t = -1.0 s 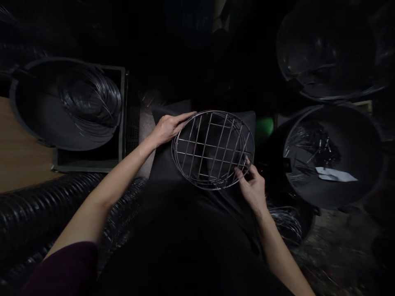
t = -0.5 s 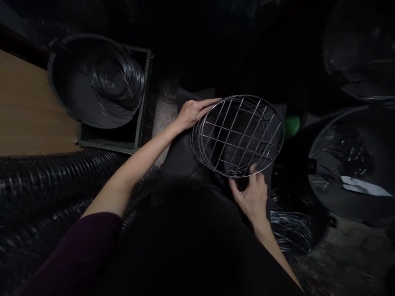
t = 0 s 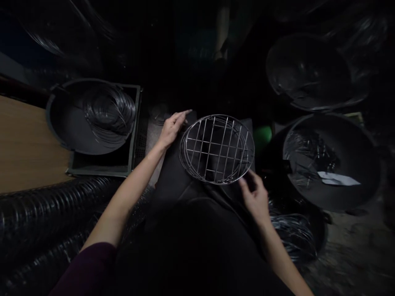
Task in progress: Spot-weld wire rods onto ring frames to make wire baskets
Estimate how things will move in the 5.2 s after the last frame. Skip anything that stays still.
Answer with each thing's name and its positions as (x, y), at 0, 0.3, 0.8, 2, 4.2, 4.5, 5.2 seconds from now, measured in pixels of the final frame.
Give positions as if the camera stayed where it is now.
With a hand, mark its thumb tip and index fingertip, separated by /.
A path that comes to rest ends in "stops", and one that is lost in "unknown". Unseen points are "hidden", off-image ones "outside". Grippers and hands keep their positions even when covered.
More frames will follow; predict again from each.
round wire grid basket: (217, 150) (219, 149) (222, 145) (222, 145) hidden (221, 128) (225, 111)
left hand: (188, 113)/(193, 110) (201, 120)/(203, 112) (201, 124)/(205, 115) (202, 123)/(206, 116) unknown
right hand: (240, 174)/(245, 164) (252, 161)/(255, 152) (251, 158)/(254, 150) (235, 175)/(247, 155) (297, 150)/(300, 150) (306, 145)/(297, 143) (222, 128)/(218, 117)

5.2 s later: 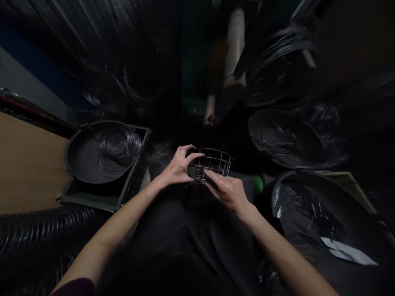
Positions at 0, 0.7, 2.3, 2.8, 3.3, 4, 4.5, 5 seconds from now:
round wire grid basket: (209, 167) (212, 145) hidden hidden (217, 172) (208, 154) (212, 139) (210, 140)
left hand: (198, 179)/(202, 155) (198, 155)/(205, 132) unknown
right hand: (206, 181)/(203, 171) (214, 155)/(207, 147) (265, 148)/(248, 150) (251, 188)/(245, 183) (235, 189)/(231, 177) (209, 167)/(202, 158) (215, 149)/(207, 143) (216, 146)/(209, 140)

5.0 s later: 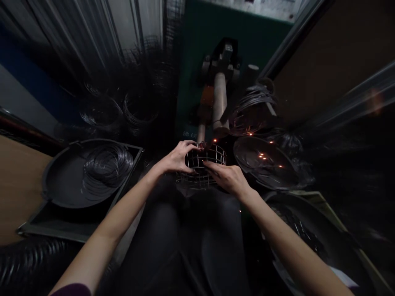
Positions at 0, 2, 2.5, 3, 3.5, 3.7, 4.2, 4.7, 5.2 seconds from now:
round wire grid basket: (204, 166) hidden (198, 168) (204, 182) (203, 169) (204, 167) (203, 167) (201, 164) (200, 158)
right hand: (209, 171)/(203, 165) (273, 234)/(274, 237) (287, 226)/(285, 227) (208, 187)/(207, 184) (207, 178)/(201, 171) (207, 175)/(202, 167) (207, 172)/(202, 164) (213, 164)/(213, 164) (217, 149)/(217, 151)

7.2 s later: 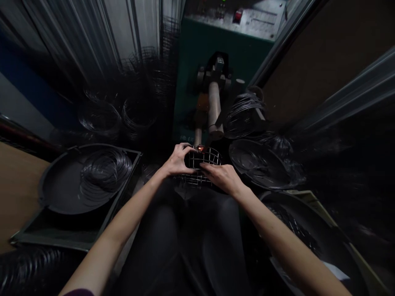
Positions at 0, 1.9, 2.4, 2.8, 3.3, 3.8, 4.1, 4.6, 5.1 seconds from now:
round wire grid basket: (201, 167) (194, 152) (195, 147) (195, 161) (196, 171) (203, 179) (200, 174) (203, 170) (200, 165)
left hand: (195, 170)/(197, 152) (184, 161)/(176, 136) (181, 164)/(175, 135) (180, 171)/(173, 143) (187, 182)/(189, 159) (196, 188)/(201, 170) (193, 184)/(195, 164) (196, 180)/(198, 160) (196, 171)/(198, 152)
right hand: (204, 170)/(200, 164) (261, 227)/(265, 229) (281, 224)/(280, 224) unknown

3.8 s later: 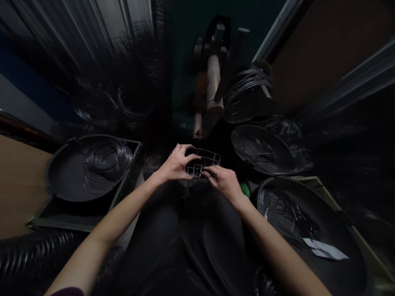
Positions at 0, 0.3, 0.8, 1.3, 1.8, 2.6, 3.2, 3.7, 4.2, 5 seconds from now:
round wire grid basket: (202, 166) (198, 161) (201, 157) (198, 152) (196, 149) (195, 141) (191, 160) (199, 155) (196, 153) (196, 141)
left hand: (194, 176)/(199, 157) (191, 172)/(193, 151) (194, 168)/(196, 148) (194, 158)/(196, 139) (195, 152)/(194, 133) (180, 152)/(171, 129) (185, 169)/(190, 151) (191, 163)/(196, 143) (193, 157)/(195, 140) (195, 140)/(195, 121)
right hand: (204, 174)/(201, 170) (203, 173)/(197, 165) (212, 169)/(200, 161) (208, 158)/(199, 152) (210, 148)/(209, 148) (231, 201)/(228, 202) (195, 166)/(194, 164) (206, 162)/(198, 156) (206, 157)/(200, 151) (211, 136)/(212, 136)

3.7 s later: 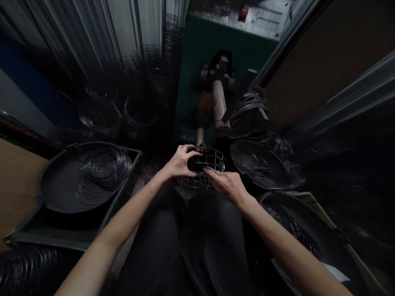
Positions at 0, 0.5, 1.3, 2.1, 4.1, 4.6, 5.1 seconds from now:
round wire grid basket: (203, 168) (201, 166) (201, 154) (200, 150) (194, 229) (200, 220) (197, 232)
thin wire ring: hidden hidden hidden hidden hidden (250, 118) (247, 204)
left hand: (196, 175)/(201, 156) (198, 170)/(200, 153) (200, 153)/(200, 135) (188, 131)/(189, 129) (175, 202)/(175, 194) (184, 189)/(186, 190) (176, 189)/(187, 180)
right hand: (210, 175)/(203, 169) (210, 170)/(204, 164) (215, 150)/(215, 150) unknown

